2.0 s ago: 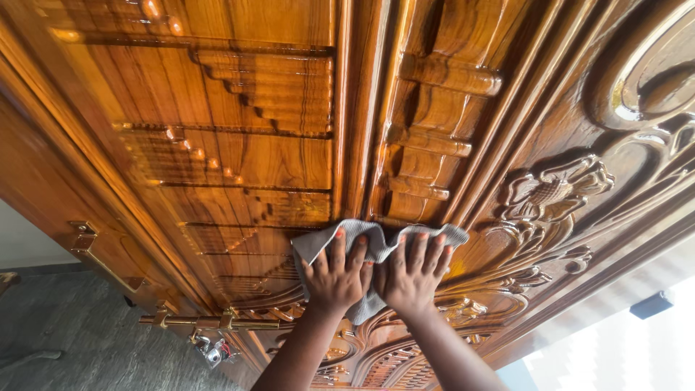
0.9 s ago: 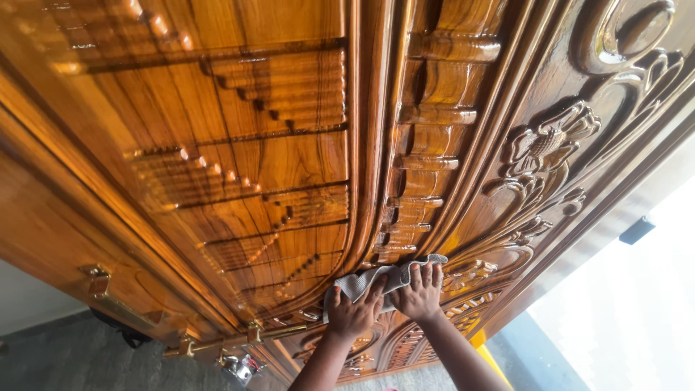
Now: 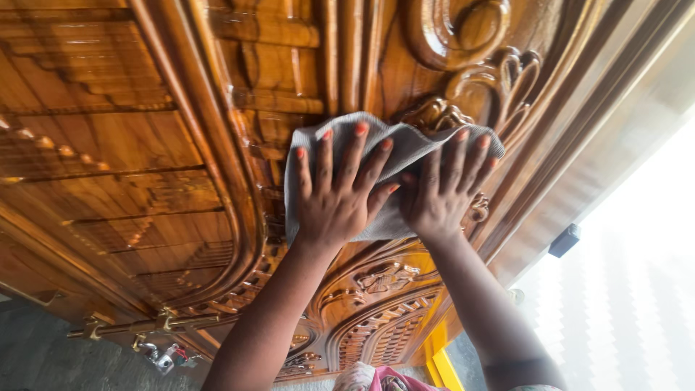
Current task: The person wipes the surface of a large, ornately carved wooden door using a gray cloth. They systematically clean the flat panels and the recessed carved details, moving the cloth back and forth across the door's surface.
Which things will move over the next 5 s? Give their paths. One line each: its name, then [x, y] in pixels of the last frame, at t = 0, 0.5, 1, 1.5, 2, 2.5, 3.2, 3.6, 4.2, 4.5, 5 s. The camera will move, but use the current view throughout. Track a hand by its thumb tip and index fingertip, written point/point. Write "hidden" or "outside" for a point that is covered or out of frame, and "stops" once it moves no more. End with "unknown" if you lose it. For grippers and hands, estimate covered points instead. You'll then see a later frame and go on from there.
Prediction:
gray cloth: [389, 177] [430, 147] [420, 216] [408, 249] [418, 259] [454, 224] [464, 113] [467, 152] [440, 233] [428, 249] [431, 245]
left hand: [394, 186]/[390, 141] [433, 144]/[434, 98] [420, 218]/[420, 181] [407, 252]/[405, 227] [420, 263]/[423, 244] [461, 228]/[461, 195] [456, 119]/[410, 62] [461, 160]/[444, 106] [437, 240]/[430, 209] [423, 257]/[422, 234] [429, 253]/[427, 228]
right hand: [405, 177]/[439, 141] [452, 141]/[478, 104] [435, 210]/[460, 177] [416, 246]/[433, 225] [422, 252]/[440, 231] [474, 211]/[488, 188] [484, 101]/[513, 48] [478, 145]/[512, 91] [445, 229]/[457, 201] [430, 247]/[440, 223] [427, 244]/[446, 216]

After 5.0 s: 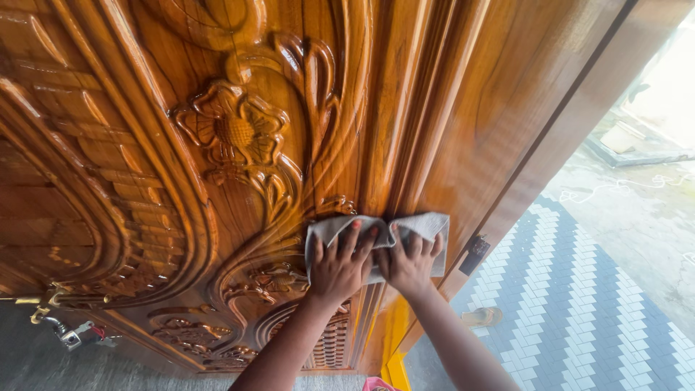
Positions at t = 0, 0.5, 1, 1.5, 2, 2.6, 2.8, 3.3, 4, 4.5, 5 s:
gray cloth: [377, 249] [450, 155] [448, 186] [414, 261] [395, 283] [387, 257] [393, 223] [375, 128] [342, 247] [329, 289] [326, 294]
left hand: [375, 257]/[373, 231] [456, 159]/[458, 108] [441, 196]/[445, 145] [414, 260]/[413, 233] [396, 285]/[398, 265] [389, 263]/[396, 236] [392, 226]/[393, 185] [374, 142]/[333, 59] [335, 247]/[321, 213] [323, 284]/[316, 264] [325, 286]/[312, 266]
right hand: [375, 248]/[395, 222] [469, 143]/[503, 95] [467, 182]/[517, 134] [427, 251]/[456, 227] [403, 277]/[418, 258] [395, 254]/[411, 226] [404, 214]/[422, 175] [388, 116]/[416, 47] [350, 236]/[369, 202] [333, 285]/[345, 263] [334, 292]/[338, 270]

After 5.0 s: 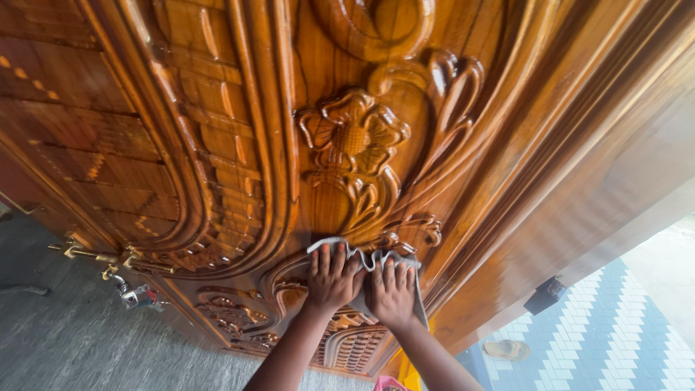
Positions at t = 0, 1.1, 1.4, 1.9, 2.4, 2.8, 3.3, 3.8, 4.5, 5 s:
gray cloth: [365, 280] [362, 125] [363, 140] [350, 224] [346, 269] [341, 274] [335, 219] [294, 107] [269, 192] [278, 243]
left hand: [366, 272]/[359, 250] [343, 130]/[319, 74] [350, 138]/[334, 85] [343, 223]/[339, 187] [339, 267]/[342, 246] [335, 272]/[341, 255] [335, 227]/[331, 183] [286, 118]/[268, 40] [262, 185]/[246, 140] [273, 242]/[267, 211]
right hand: [370, 281]/[378, 260] [365, 124]/[432, 72] [364, 128]/[415, 79] [356, 220]/[386, 190] [349, 265]/[365, 246] [338, 273]/[350, 256] [329, 229]/[354, 187] [280, 123]/[341, 49] [262, 196]/[299, 152] [272, 248]/[301, 215]

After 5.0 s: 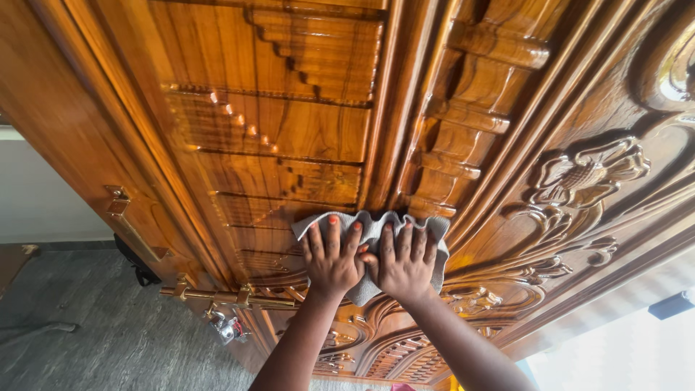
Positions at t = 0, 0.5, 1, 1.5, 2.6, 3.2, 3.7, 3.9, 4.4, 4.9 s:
gray cloth: [371, 252] [355, 279] [341, 231] [314, 125] [293, 241] [285, 134] [289, 134] [285, 137] [241, 143] [161, 135]
left hand: [364, 251]/[358, 222] [348, 276]/[348, 256] [335, 229]/[329, 195] [290, 128]/[265, 62] [278, 231]/[250, 204] [286, 119]/[207, 55] [278, 112]/[197, 49] [274, 116]/[196, 53] [226, 127]/[160, 61] [144, 120]/[76, 62]
right hand: [367, 257]/[389, 223] [349, 280]/[364, 257] [338, 238]/[356, 202] [291, 134]/[342, 53] [293, 246]/[319, 212] [301, 150]/[328, 92] [289, 143]/[311, 80] [286, 145]/[306, 83] [242, 152]/[273, 88] [166, 142]/[182, 82]

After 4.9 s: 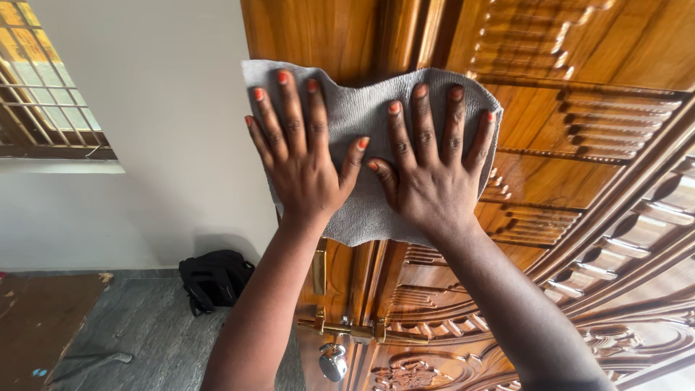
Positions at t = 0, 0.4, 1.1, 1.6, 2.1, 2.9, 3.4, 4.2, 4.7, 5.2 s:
gray cloth: [371, 154] [364, 164] [383, 219] [371, 274] [366, 315] [366, 274] [328, 254] [317, 275] [324, 291] [363, 288]
left hand: [361, 139]/[309, 83] [349, 149]/[302, 104] [371, 211]/[353, 177] [361, 263]/[353, 234] [356, 307]/[350, 282] [357, 266]/[355, 238] [323, 259]/[297, 233] [307, 270]/[304, 252] [312, 300]/[309, 280] [355, 293]/[355, 271]
right hand: [372, 161]/[396, 102] [364, 166]/[403, 113] [374, 214]/[375, 180] [369, 269]/[365, 239] [367, 317]/[364, 289] [373, 274]/[374, 245] [338, 259]/[344, 227] [324, 287]/[318, 261] [333, 305]/[332, 280] [377, 288]/[391, 259]

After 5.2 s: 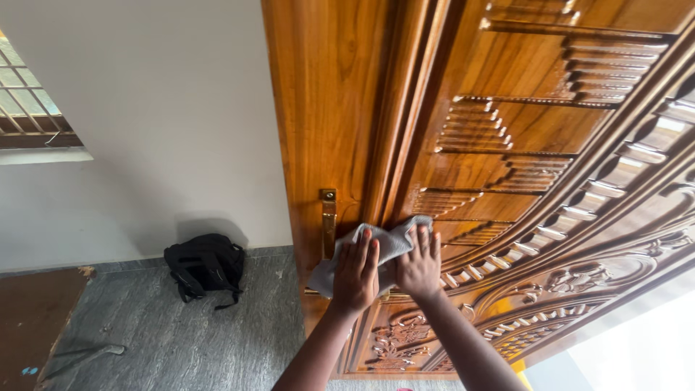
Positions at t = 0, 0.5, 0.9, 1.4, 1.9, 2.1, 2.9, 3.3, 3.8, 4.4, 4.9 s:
gray cloth: [378, 256] [435, 166] [437, 146] [413, 223] [398, 262] [398, 260] [512, 144] [561, 141] [619, 138] [614, 144] [542, 145]
left hand: [373, 261]/[373, 240] [440, 160]/[411, 115] [440, 128]/[423, 84] [407, 216]/[394, 185] [391, 257]/[380, 231] [390, 258]/[380, 234] [525, 131]/[505, 85] [593, 121]/[582, 88] [650, 130]/[661, 91] [638, 127]/[637, 90] [553, 132]/[532, 89]
right hand: [388, 256]/[400, 227] [457, 164]/[489, 127] [445, 136]/[464, 101] [413, 222]/[425, 194] [401, 262]/[400, 243] [401, 263]/[399, 247] [516, 143]/[537, 101] [569, 136]/[597, 97] [635, 133]/[671, 92] [622, 141]/[678, 102] [544, 145]/[594, 103]

